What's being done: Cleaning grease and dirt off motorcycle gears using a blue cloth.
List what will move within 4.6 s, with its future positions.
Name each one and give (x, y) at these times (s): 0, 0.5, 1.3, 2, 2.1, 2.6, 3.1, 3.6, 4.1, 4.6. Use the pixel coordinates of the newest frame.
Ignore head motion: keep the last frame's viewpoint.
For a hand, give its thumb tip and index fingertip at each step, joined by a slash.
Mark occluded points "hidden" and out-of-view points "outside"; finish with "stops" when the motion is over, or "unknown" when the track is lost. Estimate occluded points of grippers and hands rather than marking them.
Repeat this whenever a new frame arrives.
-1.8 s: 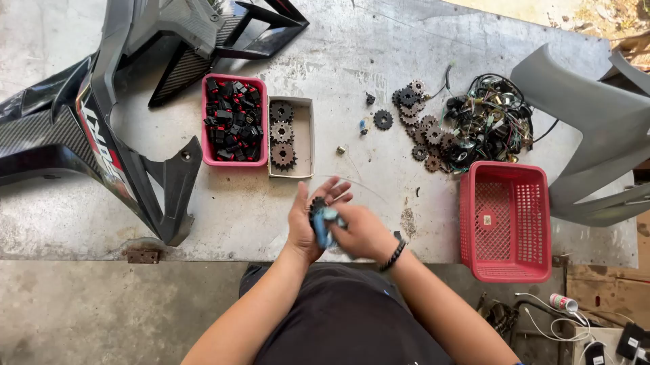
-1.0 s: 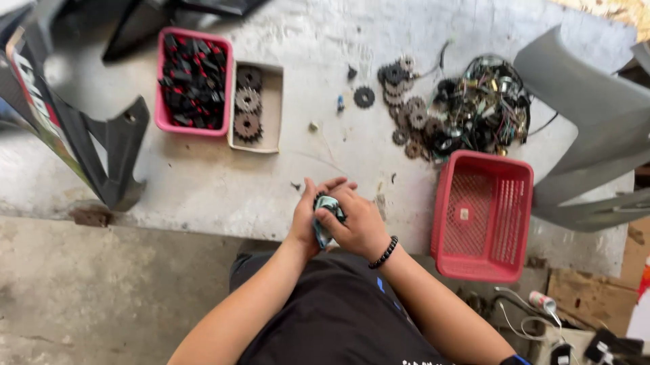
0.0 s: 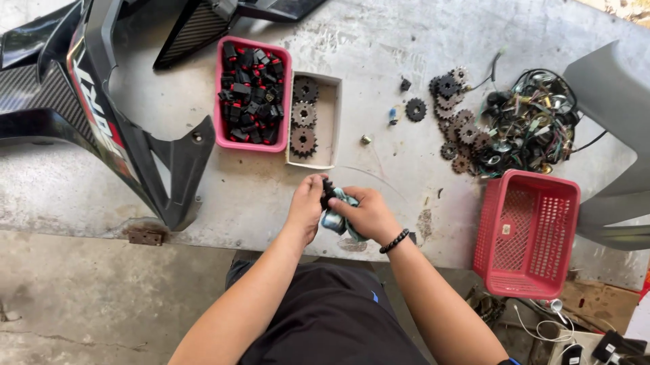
blue cloth: (340, 214) (331, 167) (341, 164) (341, 157) (341, 157) (342, 166) (341, 163) (327, 154) (315, 177) (321, 181)
black sprocket: (328, 194) (328, 143) (332, 150) (332, 148) (332, 147) (333, 148) (329, 147) (327, 147) (297, 160) (302, 162)
left hand: (316, 176)/(327, 176) (319, 149)/(313, 133) (334, 179)/(337, 160) (327, 174)/(331, 156) (328, 175)/(335, 159) (326, 180)/(331, 159) (327, 180)/(328, 159) (315, 170)/(316, 153) (287, 167)/(287, 151) (293, 167)/(294, 154)
right hand: (333, 206)/(334, 199) (332, 149)/(335, 148) (338, 156)/(342, 157) (338, 152)/(345, 153) (338, 154)/(346, 154) (339, 153)/(343, 147) (335, 153)/(342, 148) (336, 155)/(338, 140) (299, 163)/(324, 166) (314, 163)/(321, 169)

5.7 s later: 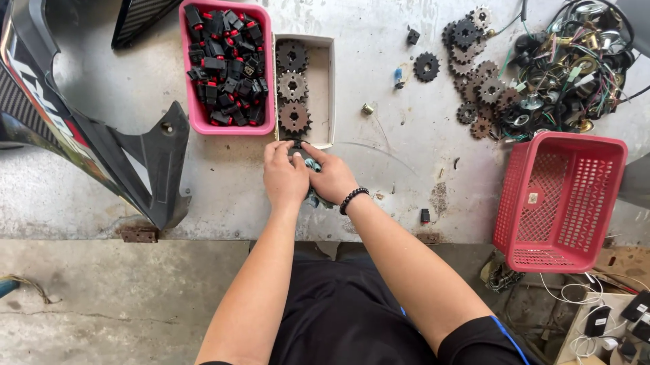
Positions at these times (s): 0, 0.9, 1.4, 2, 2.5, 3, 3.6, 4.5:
blue cloth: (314, 182) (438, 112) (440, 100) (470, 156) (425, 226) (462, 245) (507, 259) (439, 252)
black sprocket: (297, 147) (309, 142) stops
black sprocket: (426, 67) (426, 67) (435, 65) (439, 141) (399, 232) (431, 249) (470, 270) (415, 273)
left hand: (298, 158)/(294, 146) (422, 102)/(419, 87) (430, 80)/(426, 59) (426, 117)/(446, 122) (387, 188)/(423, 198) (420, 203)/(467, 215) (450, 228)/(500, 230) (402, 222)/(452, 231)
right hand: (300, 168)/(303, 146) (443, 96)/(448, 91) (441, 86)/(448, 70) (490, 137)/(486, 129) (417, 246)/(426, 226) (428, 259)/(440, 261) (493, 261)/(508, 254) (418, 271)/(448, 230)

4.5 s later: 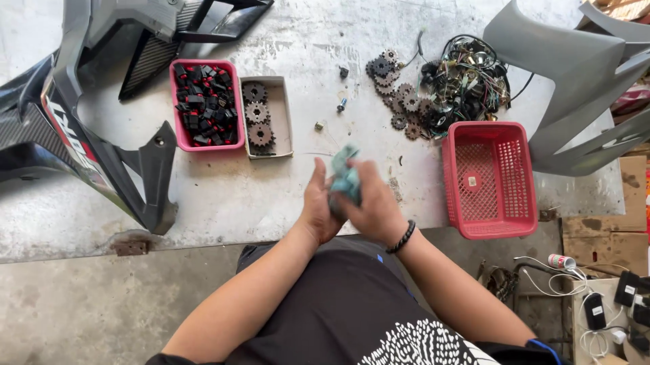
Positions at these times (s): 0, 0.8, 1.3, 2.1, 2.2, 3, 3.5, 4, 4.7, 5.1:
blue cloth: (344, 178) (366, 194) (413, 175) (379, 171) (350, 175) (328, 183) (339, 178) (364, 189) (345, 199) (305, 176)
black sprocket: (334, 204) (373, 202) (397, 201) (362, 189) (349, 200) (315, 190) (330, 189) (344, 188) (315, 188) (285, 155)
left hand: (312, 161)/(354, 166) (331, 155)/(379, 157) (363, 172)/(406, 165) (333, 159)/(374, 162) (323, 153)/(364, 155) (286, 151)/(337, 154) (304, 149)/(355, 149) (323, 164)/(354, 168) (287, 153)/(327, 149) (262, 148)/(284, 149)
right hand: (332, 195)/(347, 162) (352, 206)/(361, 188) (406, 187)/(419, 160) (376, 186)/(376, 169) (344, 191)/(345, 173) (327, 197)/(326, 182) (342, 198)/(339, 178) (361, 188)/(356, 181) (326, 194)/(328, 173) (289, 157)/(288, 155)

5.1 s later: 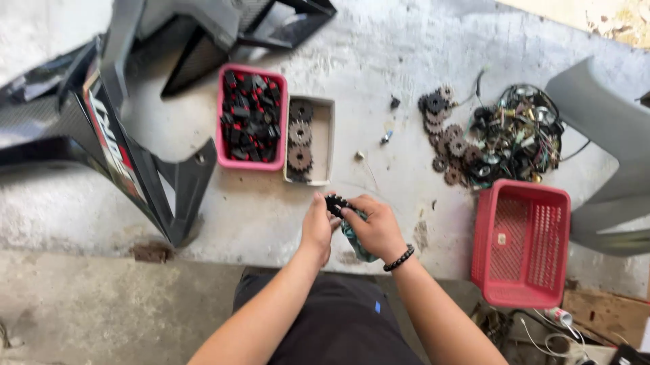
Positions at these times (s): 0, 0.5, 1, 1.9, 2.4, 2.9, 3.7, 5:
blue cloth: (356, 236) hidden hidden hidden hidden (360, 190) (448, 159) (400, 254)
black sprocket: (338, 206) (303, 176) (300, 175) (298, 174) (298, 175) (323, 177) stops
gray-brown sprocket: (457, 147) (457, 147) (457, 147) (457, 147) (457, 147) (457, 147) (467, 153) (375, 221)
left hand: (315, 193)/(334, 193) (309, 185)/(302, 186) (310, 186)/(301, 185) (311, 187)/(297, 181) (300, 191)/(287, 180) (355, 171)/(350, 169) (437, 147)/(436, 149) (382, 201)/(397, 195)
right hand: (344, 213)/(342, 209) (309, 181)/(307, 178) (313, 180)/(307, 175) (308, 181)/(303, 178) (305, 182)/(304, 164) (375, 166)/(366, 168) (451, 161)/(464, 140) (405, 257)/(395, 243)

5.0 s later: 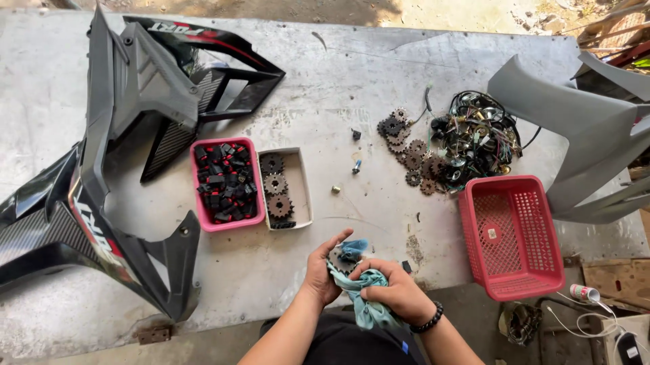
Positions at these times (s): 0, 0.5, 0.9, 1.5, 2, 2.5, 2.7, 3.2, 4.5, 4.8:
blue cloth: (365, 292) (373, 267) (374, 262) (386, 257) (384, 265) (382, 284) (391, 284) (381, 266) (373, 277) (363, 286)
gray-brown sprocket: (342, 260) (341, 264) (356, 263) (370, 254) (370, 262) (359, 256) (354, 254) (360, 247) (355, 268) (340, 263)
left hand: (336, 240)/(352, 229) (338, 244)/(360, 232) (332, 238)/(372, 226) (330, 235)/(377, 214) (331, 243)/(392, 223) (320, 238)/(388, 223) (302, 234)/(366, 217) (336, 217)/(361, 228) (308, 249)/(368, 229) (293, 244)/(344, 220)
right hand: (368, 295)/(354, 283) (383, 262)/(382, 239) (369, 287)/(365, 266) (390, 261)/(379, 242) (392, 272)/(378, 262) (376, 295)/(375, 269) (377, 283)/(376, 262) (374, 255)/(374, 237) (372, 274)/(361, 268) (346, 292)/(354, 279)

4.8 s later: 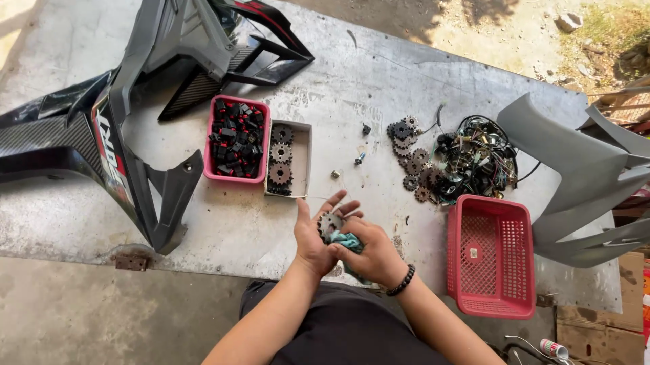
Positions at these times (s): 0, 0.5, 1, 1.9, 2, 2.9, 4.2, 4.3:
blue cloth: (347, 246) (323, 231) (294, 193) (292, 174) (296, 172) (413, 209) (414, 230) (404, 240)
gray-brown sprocket: (330, 227) (302, 209) (281, 174) (277, 174) (276, 172) (286, 176) stops
small dark sprocket: (410, 182) (410, 182) (410, 182) (410, 182) (410, 182) (410, 182) (382, 223) (369, 232)
small rusty sprocket: (421, 194) (421, 194) (421, 194) (421, 194) (421, 194) (421, 194) (404, 211) (389, 219)
left hand: (292, 198)/(342, 190) (285, 187)/(295, 184) (274, 170)/(271, 164) (279, 170)/(274, 170) (281, 167)/(276, 166) (408, 187)/(403, 182) (387, 209)/(385, 213) (375, 214)/(374, 218)
right hand: (330, 248)/(340, 240) (305, 212)/(309, 204) (287, 174)/(292, 171) (285, 170)/(291, 172) (288, 169)/(294, 171) (417, 190)/(429, 194) (405, 212)/(408, 212) (394, 221)/(396, 220)

